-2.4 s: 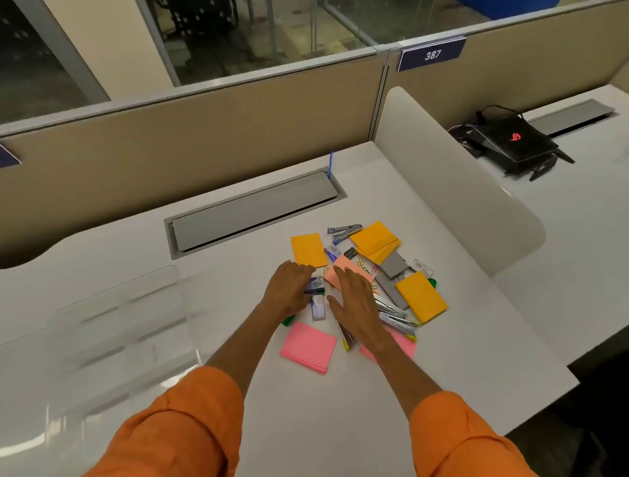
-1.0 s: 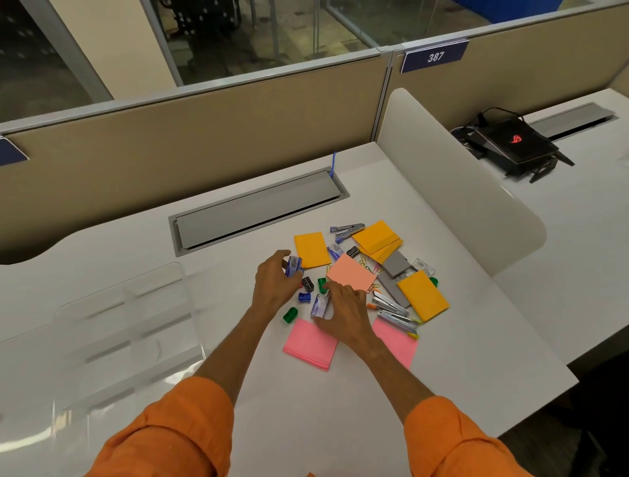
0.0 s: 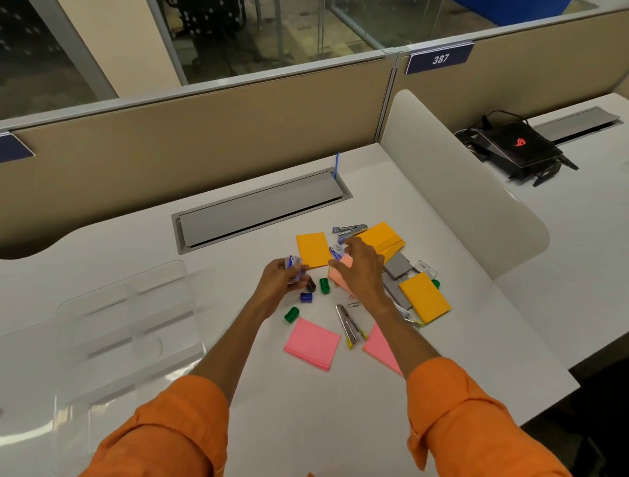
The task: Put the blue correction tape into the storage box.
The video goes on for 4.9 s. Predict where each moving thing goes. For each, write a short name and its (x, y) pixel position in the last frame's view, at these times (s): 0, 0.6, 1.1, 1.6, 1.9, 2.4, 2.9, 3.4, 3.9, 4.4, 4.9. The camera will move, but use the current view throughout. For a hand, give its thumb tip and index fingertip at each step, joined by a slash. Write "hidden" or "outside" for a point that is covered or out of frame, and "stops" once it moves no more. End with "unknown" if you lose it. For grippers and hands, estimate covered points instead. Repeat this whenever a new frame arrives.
blue correction tape packs: (293, 269) (268, 265) (273, 265) (296, 264) (306, 269) (308, 277) (312, 278) (317, 279) (314, 277) (308, 276) (318, 277)
blue correction tape: (336, 253) (335, 252) (334, 249) (323, 254) (315, 265) hidden hidden hidden hidden hidden hidden
yellow sticky note pad: (425, 297) (425, 297) (425, 297) (425, 297) (425, 297) (425, 297) (425, 297) (457, 329) (446, 327) stops
stack of yellow sticky notes: (381, 241) (381, 241) (381, 241) (381, 241) (381, 241) (381, 241) (381, 241) (381, 241) (381, 241) (393, 232) (391, 233)
left hand: (299, 266)/(300, 265) (269, 260)/(269, 261) (274, 261)/(276, 260) (297, 263)/(299, 260) (307, 262)/(316, 264) (309, 272)/(313, 272) (315, 271)/(317, 271) (319, 272)/(322, 273) (316, 271)/(318, 271) (311, 270)/(314, 269) (320, 270)/(324, 270)
right hand: (329, 261)/(343, 244) (332, 253)/(341, 242) (329, 253)/(339, 243) (313, 258)/(322, 252) (306, 267)/(314, 262) (371, 284)/(385, 267) (364, 277)/(371, 259) (400, 299)/(422, 288) (365, 279)/(363, 262) (375, 266)/(382, 246) (419, 278)/(434, 268)

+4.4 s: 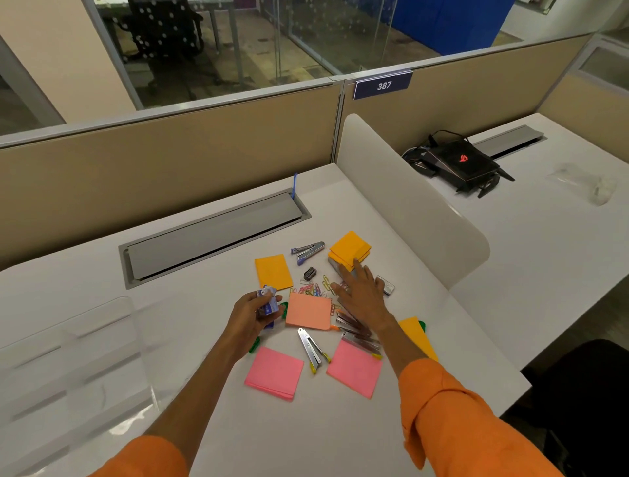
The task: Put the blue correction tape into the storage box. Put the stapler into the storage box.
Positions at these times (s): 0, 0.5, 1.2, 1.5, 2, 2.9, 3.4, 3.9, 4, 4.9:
blue correction tape packs: (267, 302) (277, 302) (282, 304) (275, 305) (250, 314) (84, 425) (45, 471) (59, 470) (54, 474) (48, 476)
correction tape with white back: (387, 287) (384, 283) (310, 293) (284, 305) hidden hidden hidden hidden hidden hidden
left hand: (269, 295)/(273, 293) (279, 295)/(283, 293) (289, 300)/(291, 296) (277, 303)/(279, 297) (233, 312)/(246, 305) (41, 452)/(58, 435) outside outside outside (172, 396)/(166, 379)
right hand: (335, 285)/(341, 264) (379, 294)/(393, 283) (305, 302)/(310, 280) (276, 327)/(279, 289) (247, 334)/(246, 299) outside/(53, 431) outside outside/(22, 462) outside/(20, 459) (189, 415)/(197, 375)

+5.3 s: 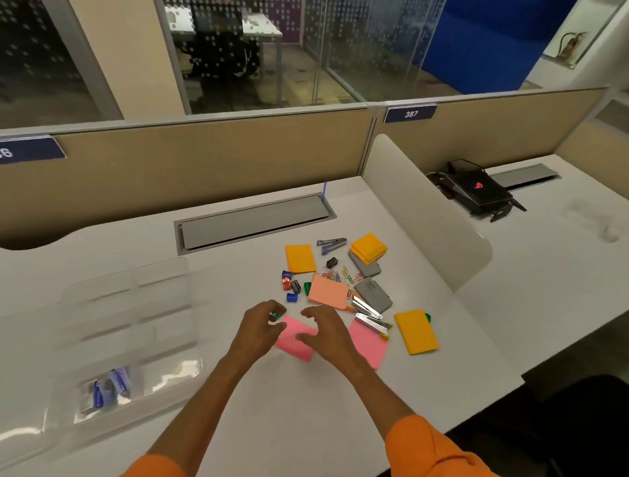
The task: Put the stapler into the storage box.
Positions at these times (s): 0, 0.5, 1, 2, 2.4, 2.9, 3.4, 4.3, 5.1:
silver and yellow stapler: (327, 321) (327, 316) (331, 325) (367, 306) (372, 315) (365, 292) (316, 247) (290, 247) (258, 258)
silver and orange stapler: (366, 307) (366, 307) (366, 307) (372, 314) (357, 300) (338, 282) (320, 265) (293, 268) (260, 282)
silver and yellow stapler: (374, 325) (374, 325) (374, 325) (375, 325) (380, 330) (389, 316) (370, 275) hidden hidden
silver and blue stapler: (332, 245) (332, 245) (332, 245) (332, 245) (332, 245) (332, 245) (332, 245) (328, 246) (287, 251)
left hand: (286, 324)/(285, 309) (307, 321)/(315, 305) (324, 330)/(337, 305) (360, 304)/(365, 300) (364, 310)/(369, 303) (358, 291)/(362, 287) (324, 245)/(326, 255) (299, 247)/(301, 250) (267, 260)/(265, 255)
right hand: (297, 335)/(305, 312) (320, 324)/(338, 314) (330, 327)/(335, 320) (378, 334)/(383, 322) (388, 336)/(388, 327) (393, 324)/(397, 318) (361, 279)/(358, 276) (336, 243)/(328, 237) (306, 251)/(294, 245)

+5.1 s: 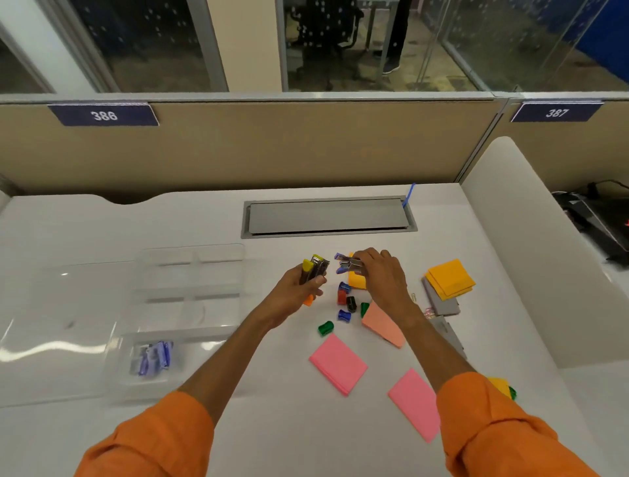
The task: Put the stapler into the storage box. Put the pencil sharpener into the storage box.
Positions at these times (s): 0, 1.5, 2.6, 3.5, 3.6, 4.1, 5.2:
silver and yellow stapler: (313, 269) (233, 345) (210, 360) stops
silver and blue stapler: (348, 264) (259, 329) (217, 328) (205, 336) (206, 339) stops
left hand: (323, 276)/(322, 267) (211, 349)/(216, 331) (167, 339)/(174, 336) (167, 346)/(173, 343) (168, 346)/(174, 345) (169, 335)/(162, 314) (212, 344)/(210, 320)
right hand: (370, 270)/(358, 259) (269, 343)/(263, 335) (233, 340)/(224, 329) (216, 355)/(214, 334) (214, 358)/(213, 339) (212, 336)/(218, 314) (231, 367)/(235, 347)

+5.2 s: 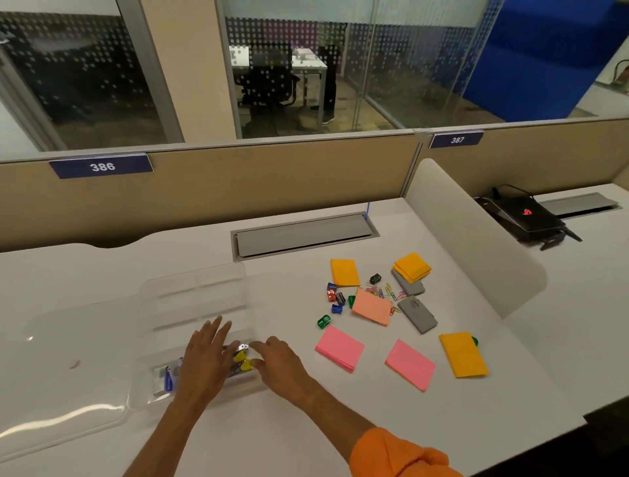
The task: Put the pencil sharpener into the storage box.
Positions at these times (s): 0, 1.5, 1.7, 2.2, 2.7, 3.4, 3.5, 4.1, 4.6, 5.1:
green pencil sharpener: (323, 322) (327, 317) (326, 313) hidden hidden hidden hidden (323, 294) (321, 284) (326, 288)
red pencil sharpener: (331, 295) (331, 295) (331, 295) (331, 295) hidden hidden hidden (324, 281) (320, 277) (327, 281)
blue pencil sharpener: (336, 309) (336, 309) (336, 309) (341, 304) hidden hidden hidden (372, 288) hidden hidden
black pencil sharpener: (340, 298) (340, 298) (340, 298) (340, 298) (340, 298) (341, 293) (346, 291) (366, 284) hidden hidden
left hand: (236, 341)/(227, 326) (332, 316)/(322, 314) (324, 311)/(320, 308) (316, 287)/(315, 291) (339, 293)/(325, 289) (332, 290)/(318, 289) (334, 291)/(318, 289) (323, 280)/(326, 285) (319, 262)/(329, 270) (334, 292)/(328, 278)
right hand: (255, 360)/(254, 344) (342, 313)/(344, 296) (337, 314)/(339, 299) (336, 304)/(343, 299) (360, 286)/(351, 285) (335, 301)/(341, 290) (340, 297)/(346, 288) (365, 275)/(364, 276) (349, 281)/(355, 282) (350, 307)/(351, 292)

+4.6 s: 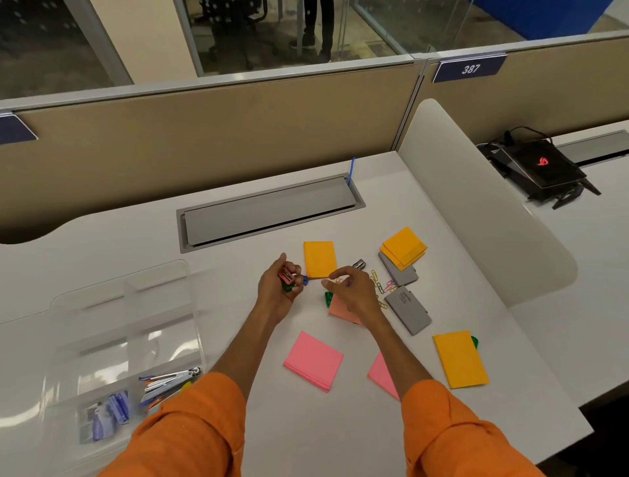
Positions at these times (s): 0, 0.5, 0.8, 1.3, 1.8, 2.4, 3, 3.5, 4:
green pencil sharpener: (287, 286) (293, 291) (297, 294) (304, 299) (307, 293) (307, 291) (310, 294) (315, 300) (299, 302)
red pencil sharpener: (286, 276) (294, 282) (300, 286) (308, 291) (309, 283) (308, 280) (312, 283) (312, 290) (295, 295)
blue pencil sharpener: hidden hidden hidden (356, 296) hidden hidden hidden hidden (321, 309)
black pencil sharpener: hidden hidden hidden (348, 297) (361, 294) (365, 288) (370, 282) (344, 303) (315, 321)
blue pencil sharpener: (304, 280) (301, 280) (301, 280) (301, 280) (300, 285) (297, 285) (306, 290) (306, 298) (291, 310)
green pencil sharpener: (328, 298) (330, 297) (327, 291) (345, 281) (360, 285) (362, 278) (365, 271) (341, 293) (314, 296)
black pencil sharpener: (359, 266) (359, 266) (359, 266) (359, 266) (359, 266) (361, 264) (359, 260) (340, 282) (328, 301)
left hand: (284, 256)/(296, 269) (306, 289)/(299, 270) (303, 283)/(297, 277) (297, 278)/(311, 280) (306, 260)/(318, 273) (296, 258)/(318, 259) (316, 264)/(322, 265) (316, 274)/(322, 266) (274, 280)/(304, 271)
right hand: (322, 280)/(332, 278) (325, 308)/(327, 288) (318, 300)/(328, 287) (346, 280)/(340, 280) (351, 262)/(352, 274) (350, 267)/(365, 257) (360, 254)/(358, 265) (343, 281)/(335, 281) (346, 287)/(318, 277)

